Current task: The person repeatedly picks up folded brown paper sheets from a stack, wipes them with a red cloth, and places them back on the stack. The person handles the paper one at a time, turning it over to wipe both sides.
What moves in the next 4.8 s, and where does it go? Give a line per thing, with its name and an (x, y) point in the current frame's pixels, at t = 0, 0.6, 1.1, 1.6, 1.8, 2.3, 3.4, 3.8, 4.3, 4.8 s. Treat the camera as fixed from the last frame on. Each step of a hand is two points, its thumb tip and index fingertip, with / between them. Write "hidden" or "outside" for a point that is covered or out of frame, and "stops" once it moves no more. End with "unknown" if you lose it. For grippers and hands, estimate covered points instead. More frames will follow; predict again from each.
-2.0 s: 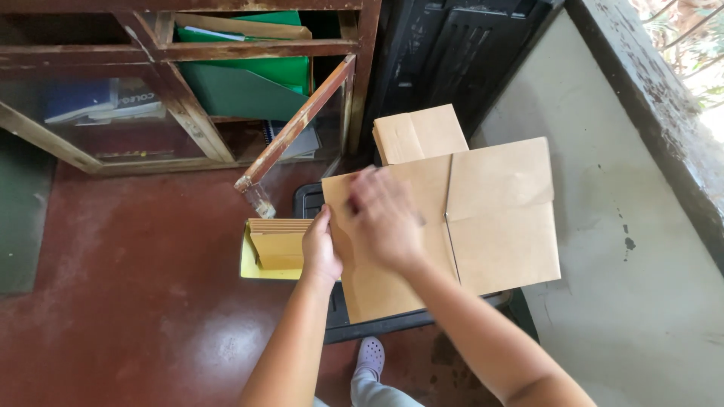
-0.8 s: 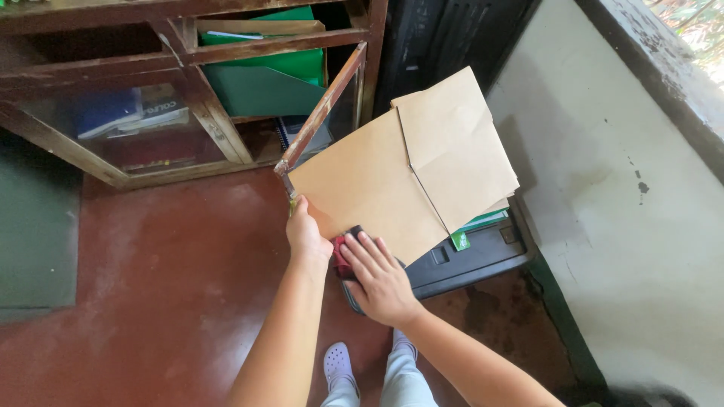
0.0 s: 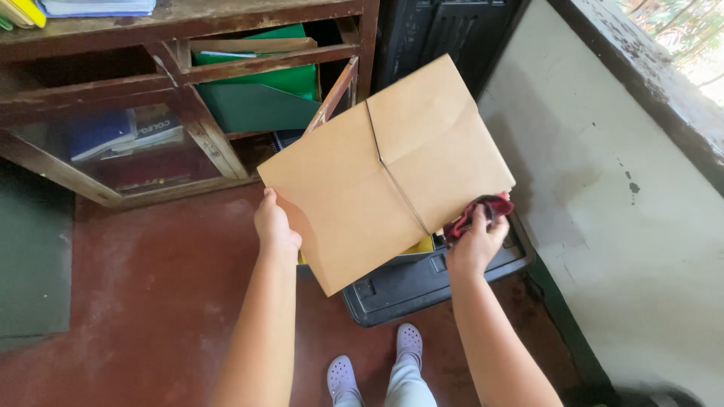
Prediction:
brown paper envelope with elastic cord: (385, 173) (388, 158) (365, 154) (361, 188) (350, 209) (347, 224) (345, 230) stops
red and black plaid cloth: (475, 216) (419, 218) (408, 220) (399, 238) (393, 253) (396, 280) (406, 230) (406, 228) (388, 242) (384, 249)
left hand: (270, 178)/(269, 189) (384, 228)/(385, 227) (378, 217)/(369, 226) (368, 250)/(373, 222) (356, 261)/(369, 227) (358, 272)/(365, 242) (347, 242)/(338, 214) (348, 237)/(335, 217) (347, 237)/(337, 216) (351, 238)/(342, 218)
right hand: (478, 204)/(491, 206) (434, 200)/(432, 207) (418, 196)/(416, 205) (408, 220)/(405, 227) (400, 235)/(398, 242) (396, 257)/(392, 266) (384, 233)/(389, 208) (394, 243)/(401, 220) (375, 259)/(380, 236) (368, 262)/(368, 239)

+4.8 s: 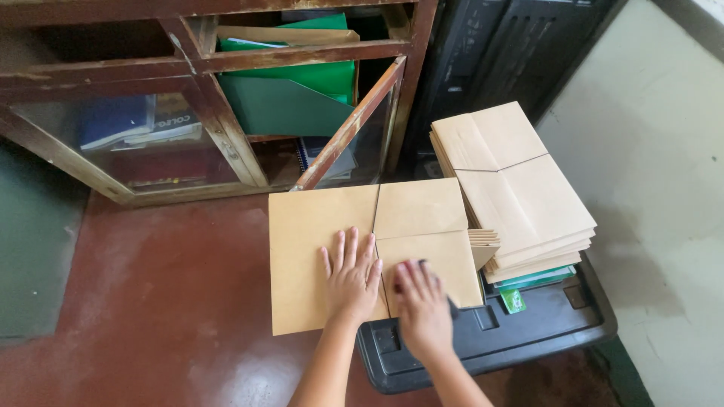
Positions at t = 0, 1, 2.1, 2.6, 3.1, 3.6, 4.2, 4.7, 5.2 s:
brown paper envelope with elastic cord: (373, 254) (374, 254) (376, 253) (374, 252) (371, 252) (372, 251) (376, 251) (375, 257) (385, 243)
red and black plaid cloth: (421, 280) (414, 274) (392, 230) (399, 256) (399, 256) (394, 257) (392, 279) (396, 293) (469, 277)
left hand: (380, 262)/(370, 235) (381, 261)/(369, 235) (377, 265)/(370, 240) (376, 265)/(371, 234) (373, 263)/(368, 233) (374, 268)/(372, 234) (376, 272)/(377, 241) (383, 330)/(393, 267) (427, 278)/(418, 249)
right hand: (399, 296)/(401, 266) (388, 287)/(388, 256) (384, 255)/(374, 239) (386, 281)/(386, 249) (385, 280)/(392, 249) (380, 283)/(382, 250) (379, 306)/(383, 274) (388, 322)/(390, 290) (493, 285)/(501, 274)

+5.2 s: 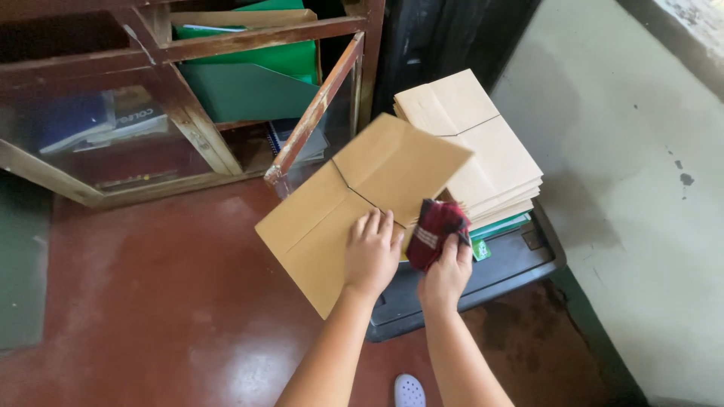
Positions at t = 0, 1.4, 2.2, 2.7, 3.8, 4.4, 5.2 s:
brown paper envelope with elastic cord: (360, 209) (361, 252) (373, 258) (373, 256) (386, 257) (382, 248) (380, 250)
red and black plaid cloth: (437, 232) (381, 284) (365, 222) (366, 222) (332, 207) (425, 236) (362, 248)
left hand: (400, 236)/(390, 211) (353, 260)/(345, 236) (368, 274)/(346, 243) (367, 274)/(347, 241) (298, 282)/(291, 256) (299, 269)/(291, 246) (362, 257)/(355, 240)
right hand: (457, 235)/(464, 225) (366, 320)/(354, 271) (370, 246)/(363, 221) (373, 245)/(366, 224) (343, 244)/(328, 218) (423, 275)/(421, 244) (361, 300)/(360, 262)

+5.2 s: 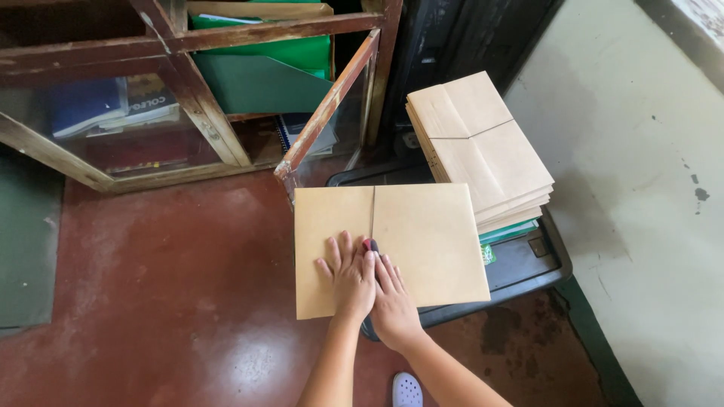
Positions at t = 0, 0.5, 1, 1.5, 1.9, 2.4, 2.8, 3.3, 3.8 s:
brown paper envelope with elastic cord: (389, 249) (388, 250) (388, 242) (396, 137) (394, 162) (414, 168) (434, 176) (461, 159) (486, 138)
red and black plaid cloth: (371, 246) (382, 240) (483, 203) (512, 203) (460, 206) (466, 180) (471, 165) (497, 145) (516, 130)
left hand: (371, 256)/(364, 237) (383, 265)/(365, 242) (386, 261)/(374, 232) (427, 222)/(415, 189) (429, 189)/(388, 171) (387, 239)/(370, 210) (390, 249)/(387, 214) (443, 188)/(391, 171) (485, 166)/(446, 143)
right hand: (369, 299)/(369, 260) (386, 278)/(378, 253) (463, 222)/(485, 197) (504, 190)/(522, 178) (455, 235)/(459, 224) (462, 205)/(476, 187) (469, 184)/(482, 171) (496, 168)/(507, 155) (519, 150)/(526, 138)

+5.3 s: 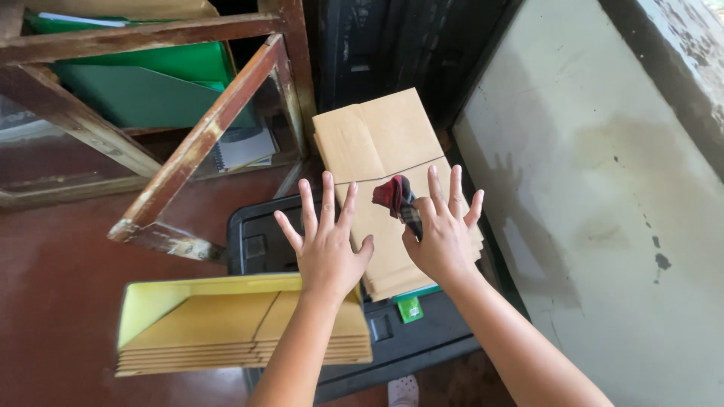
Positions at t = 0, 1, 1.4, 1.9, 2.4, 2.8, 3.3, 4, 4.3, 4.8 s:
brown paper envelope with elastic cord: hidden hidden hidden (259, 328) (241, 321) (213, 343) (227, 272) (207, 313) (202, 324) (216, 336)
red and black plaid cloth: (397, 200) (259, 322) (258, 323) (278, 308) (275, 294) (247, 296) (334, 317) (252, 390) (293, 377) (327, 313)
left hand: (367, 242)/(352, 186) (230, 351)/(215, 307) (226, 344)/(222, 322) (250, 333)/(244, 316) (228, 318)/(219, 313) (200, 327)/(156, 311) (218, 335)/(193, 308) (205, 363)/(199, 327) (190, 375)/(191, 331) (197, 386)/(199, 337)
right hand: (411, 231)/(419, 208) (278, 358)/(279, 334) (286, 349)/(281, 326) (303, 332)/(299, 308) (289, 325)/(285, 298) (270, 332)/(263, 303) (302, 318)/(321, 306) (264, 354)/(263, 364) (314, 373)/(317, 379) (316, 336)/(323, 316)

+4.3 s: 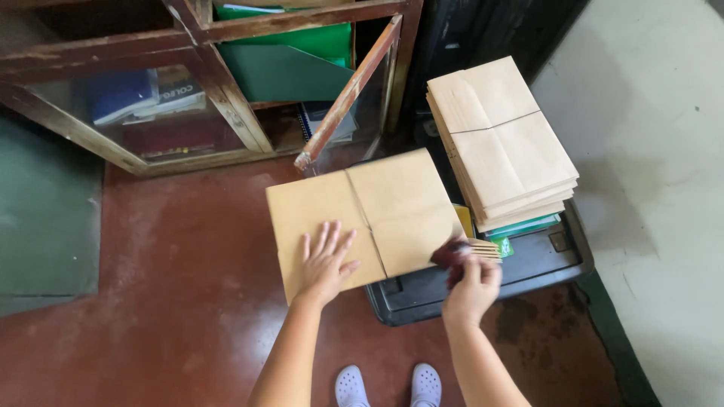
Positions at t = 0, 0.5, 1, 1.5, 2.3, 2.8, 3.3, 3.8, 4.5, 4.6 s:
brown paper envelope with elastic cord: (364, 224) (378, 232) (382, 232) (380, 228) (388, 230) stops
red and black plaid cloth: (451, 258) (460, 221) (443, 183) (361, 206) (319, 230) (404, 227) (364, 213) (336, 203) (389, 193) (387, 197)
left hand: (359, 262)/(353, 231) (367, 269)/(361, 235) (370, 269)/(360, 230) (352, 253)/(346, 234) (302, 225)/(306, 225) (316, 229)/(302, 229) (314, 224)/(301, 227) (319, 227)/(307, 216) (365, 242)/(349, 216) (368, 241)/(353, 215)
right hand: (472, 253)/(474, 257) (450, 241)/(456, 224) (427, 205)/(433, 186) (363, 234)/(353, 212) (311, 269)/(305, 239) (404, 235)/(400, 236) (355, 243)/(350, 220) (336, 228)/(328, 209) (381, 217)/(378, 200) (380, 222)/(376, 201)

